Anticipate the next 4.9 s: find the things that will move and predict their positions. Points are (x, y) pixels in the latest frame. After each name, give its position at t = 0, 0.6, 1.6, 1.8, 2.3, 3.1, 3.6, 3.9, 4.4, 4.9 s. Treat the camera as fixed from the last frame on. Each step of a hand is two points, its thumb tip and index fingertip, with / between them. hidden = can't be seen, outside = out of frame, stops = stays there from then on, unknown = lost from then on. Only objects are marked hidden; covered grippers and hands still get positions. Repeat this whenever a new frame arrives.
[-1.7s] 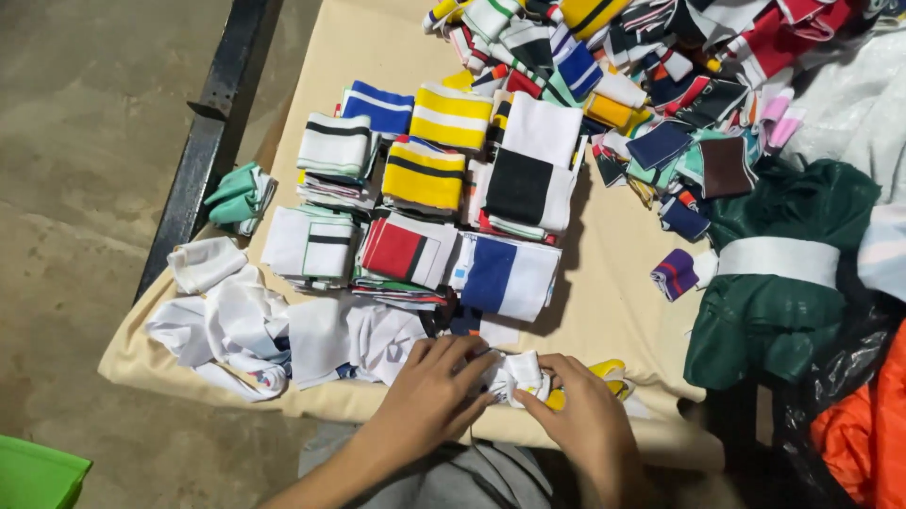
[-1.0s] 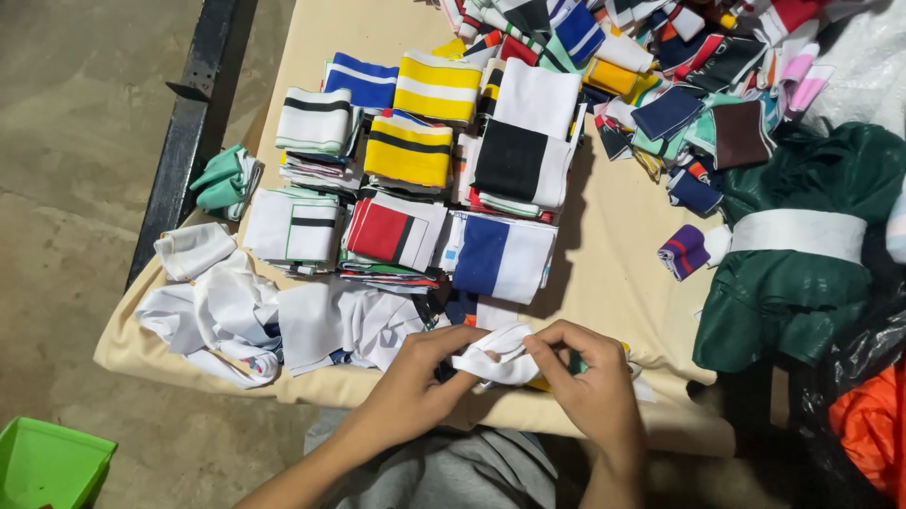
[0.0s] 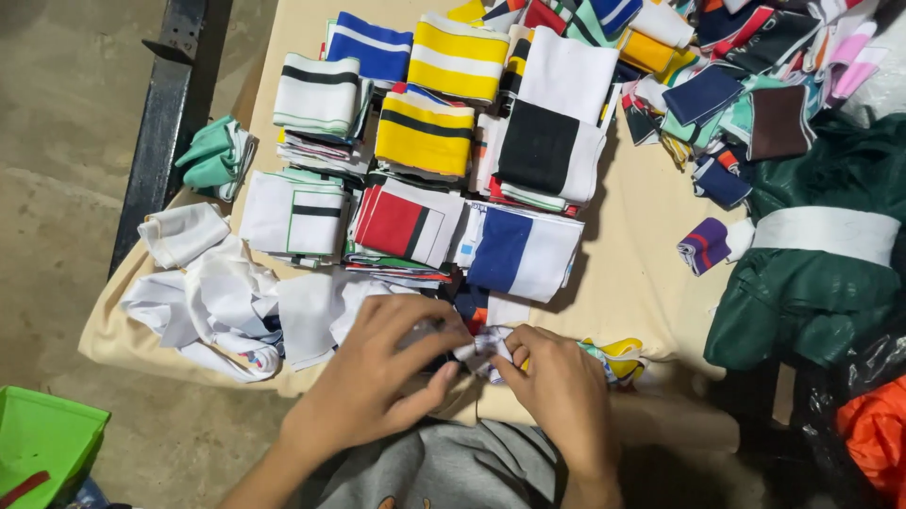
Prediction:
plain white fabric strip: (419, 336) (415, 393) stops
white strip with purple stripe: (486, 349) (497, 350) (383, 312) (518, 358) (474, 311) (504, 343) (528, 356) (543, 336) (528, 342) (743, 307)
left hand: (453, 365)/(467, 338) (472, 338)/(516, 304) (229, 247)/(296, 187) (540, 413)/(546, 316) (382, 301)/(405, 247) (411, 373)/(480, 337) (528, 295)/(576, 315) (516, 285)/(571, 289) (495, 267)/(564, 267) (741, 322)/(790, 247)
right hand: (495, 360)/(513, 359) (482, 369)/(498, 367) (518, 365)/(527, 356) (548, 349)/(551, 349) (575, 367)/(577, 379) (621, 311)/(594, 278) (512, 365)/(525, 358) (545, 328)/(555, 321) (525, 350)/(530, 342) (738, 243)/(783, 264)

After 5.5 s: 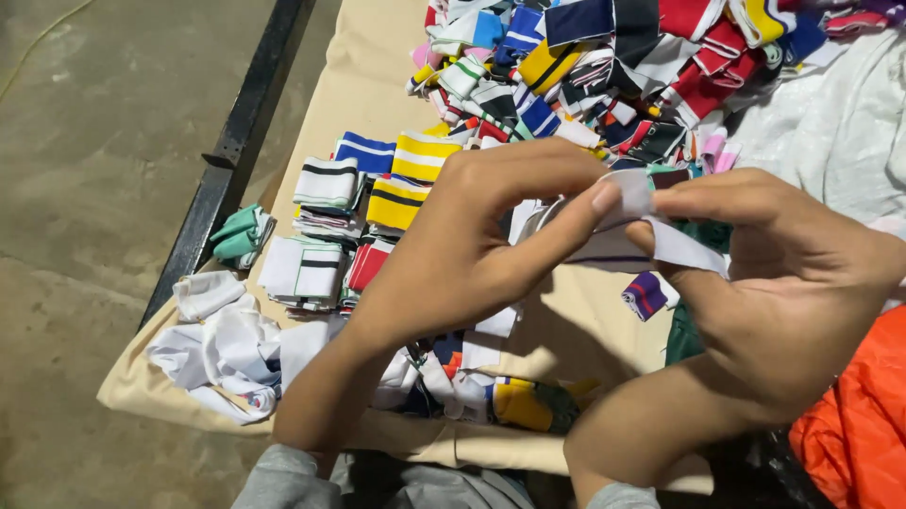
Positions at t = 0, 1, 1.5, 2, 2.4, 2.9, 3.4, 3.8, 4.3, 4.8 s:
white strip with purple stripe: (623, 229) (558, 234) (543, 251) (535, 232) (540, 222) (534, 228) (533, 225) (534, 166) (515, 179) (562, 201)
left hand: (618, 191)/(642, 228) (593, 181)/(620, 196) (590, 217)/(619, 205) (569, 195)/(595, 189) (570, 168)/(558, 213) (579, 186)/(582, 188) (573, 176)/(592, 165) (515, 80)/(530, 83) (435, 41)/(449, 42) (543, 131)/(561, 119)
right hand: (630, 225)/(672, 199) (579, 185)/(630, 181) (564, 185)/(605, 179) (576, 187)/(615, 170) (588, 169)/(607, 168) (590, 170)/(605, 173) (588, 182)/(610, 159) (549, 229)/(545, 221) (602, 289)/(590, 286) (617, 233)/(595, 146)

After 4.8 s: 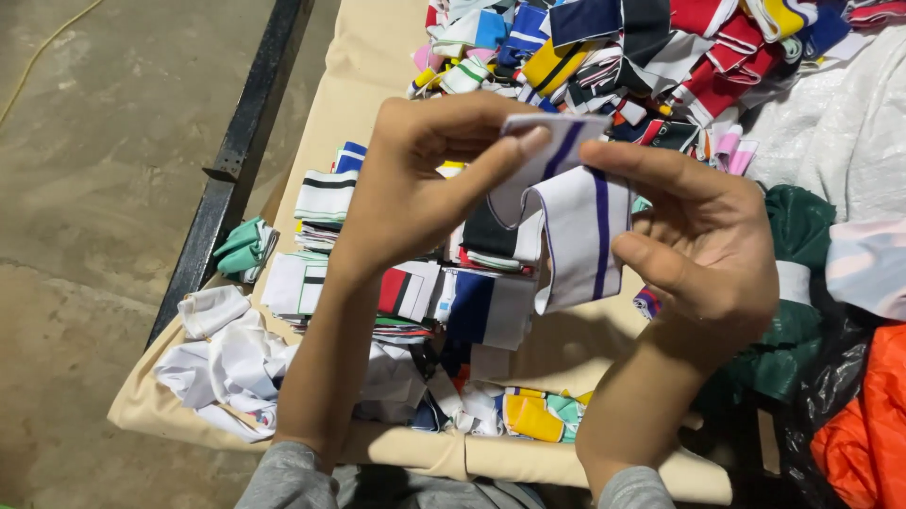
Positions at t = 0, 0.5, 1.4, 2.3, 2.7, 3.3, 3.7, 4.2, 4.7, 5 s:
white strip with purple stripe: (563, 212) (567, 216) (547, 204) (525, 228) (537, 207) (534, 199) (536, 202) (534, 203) (530, 202) (519, 162)
left hand: (542, 142)/(561, 128) (527, 156)/(559, 144) (524, 131)/(535, 129) (509, 90)/(517, 112) (530, 125)/(538, 116) (534, 163)/(554, 153) (534, 166)/(556, 151) (540, 157)/(561, 155) (546, 165)/(569, 157) (499, 88)/(518, 109)
right hand: (622, 245)/(598, 152) (636, 264)/(621, 172) (567, 213)/(573, 210) (575, 297)/(567, 271) (568, 197)/(553, 190) (546, 173)/(539, 177) (543, 179)/(539, 197) (548, 166)/(576, 241) (546, 159)/(578, 238) (515, 218)/(527, 222)

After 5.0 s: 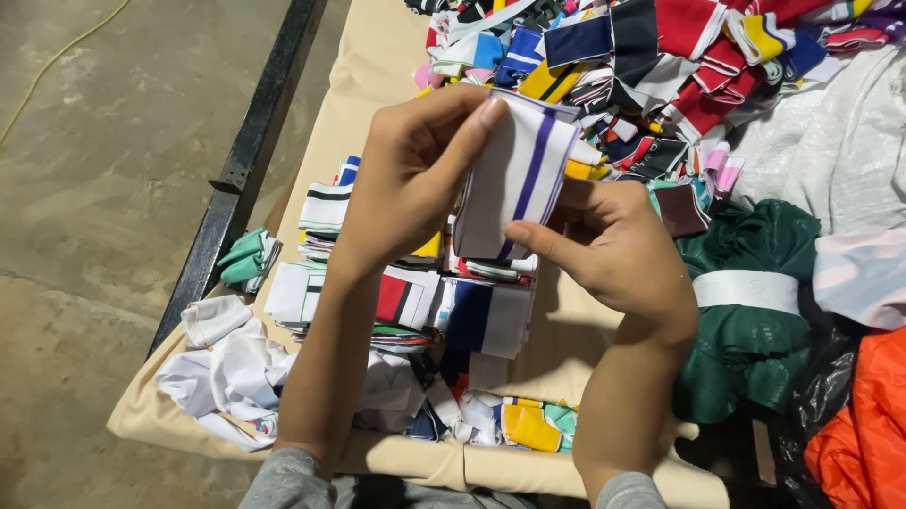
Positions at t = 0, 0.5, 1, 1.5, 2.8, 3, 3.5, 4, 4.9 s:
white strip with purple stripe: (515, 177) (523, 177) (539, 200) (555, 176) (509, 157) (512, 173) (517, 213) (534, 184) (377, 156)
left hand: (496, 109)/(514, 127) (507, 125)/(527, 143) (550, 178)/(573, 132) (531, 198)/(495, 222) (499, 159)/(552, 120) (483, 146)/(551, 108) (528, 231)/(564, 115) (532, 197)/(550, 89) (359, 146)/(354, 124)
right hand: (511, 230)/(524, 234) (540, 211)/(563, 151) (563, 179)/(572, 189) (592, 163)/(597, 159) (506, 229)/(510, 209) (520, 204)/(515, 190) (536, 179)/(560, 133) (564, 164)/(566, 156) (384, 149)/(375, 133)

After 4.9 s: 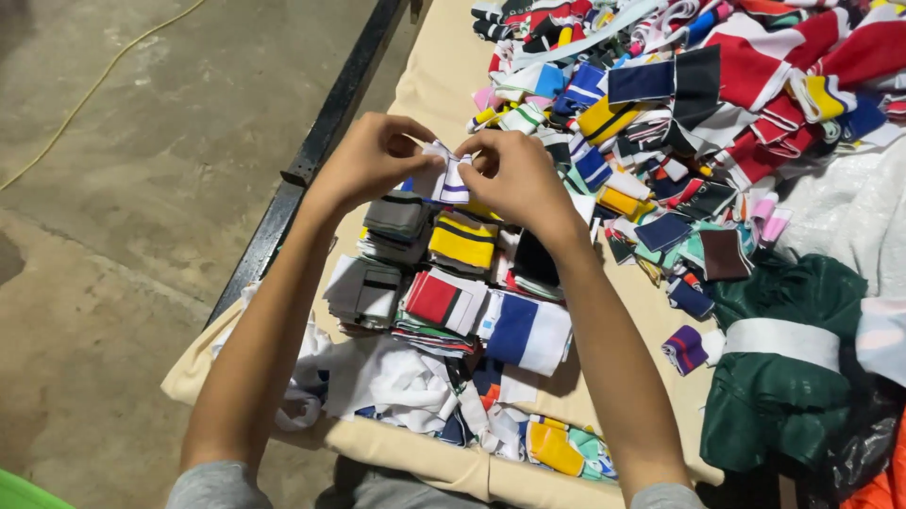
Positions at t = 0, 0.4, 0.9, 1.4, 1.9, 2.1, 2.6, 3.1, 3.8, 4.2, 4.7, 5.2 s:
white strip with purple stripe: (446, 175) (423, 175) (427, 182) (422, 174) (439, 190) stops
folded blue and white fabric piece: (527, 334) (527, 334) (527, 334) (527, 334) (527, 334) (527, 334) (521, 371) (523, 381) (527, 382) (551, 327) (565, 328) (552, 315)
left hand: (440, 167)/(436, 145) (411, 165)/(414, 148) (418, 181)/(418, 155) (424, 180)/(427, 161) (518, 240)/(527, 217) (552, 403)/(559, 391) (521, 426)/(530, 398) (498, 407)/(521, 377) (518, 368)/(516, 361) (547, 313)/(543, 307) (537, 345)/(536, 302) (535, 362)/(527, 321)
right hand: (462, 171)/(454, 156) (441, 170)/(439, 161) (444, 179)/(441, 169) (437, 185)/(437, 185) (517, 269)/(518, 254) (570, 371)/(561, 357) (537, 404)/(548, 385) (542, 405)/(544, 396) (533, 412)/(538, 373) (547, 367)/(554, 351) (589, 322)/(598, 305) (583, 319)/(589, 307)

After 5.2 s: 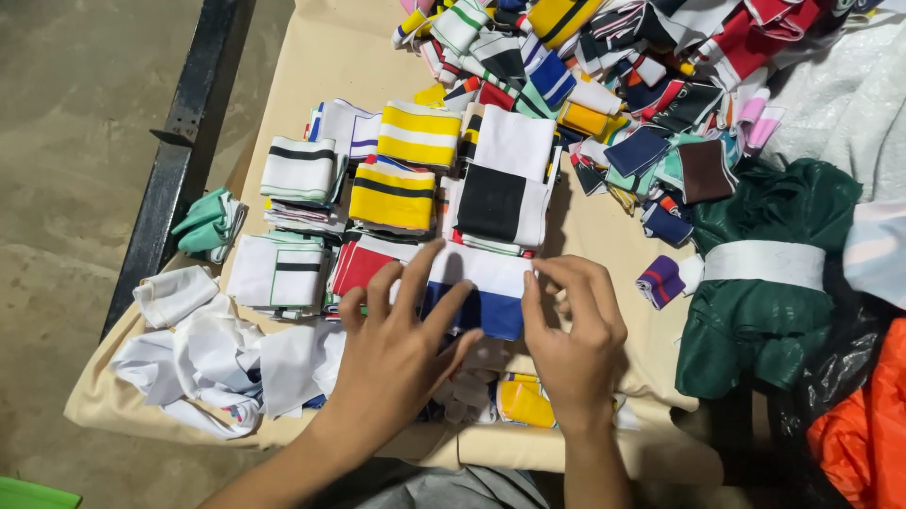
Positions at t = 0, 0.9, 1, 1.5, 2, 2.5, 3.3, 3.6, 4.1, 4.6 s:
folded blue and white fabric piece: (480, 291) (508, 289) stops
left hand: (479, 334)/(464, 287) (435, 326)/(469, 295) (433, 324)/(477, 286) (438, 324)/(470, 286) (498, 300)/(525, 255) (560, 291)/(545, 205) (620, 258)/(622, 255) (707, 254)/(669, 255) (667, 148)/(650, 139) (554, 71)/(532, 42)
right hand: (531, 277)/(537, 262) (493, 321)/(486, 282) (494, 322)/(488, 281) (504, 316)/(494, 283) (516, 317)/(537, 257) (583, 189)/(585, 162) (608, 164)/(581, 209) (623, 176)/(614, 168) (637, 168)/(628, 174) (621, 132)/(609, 136)

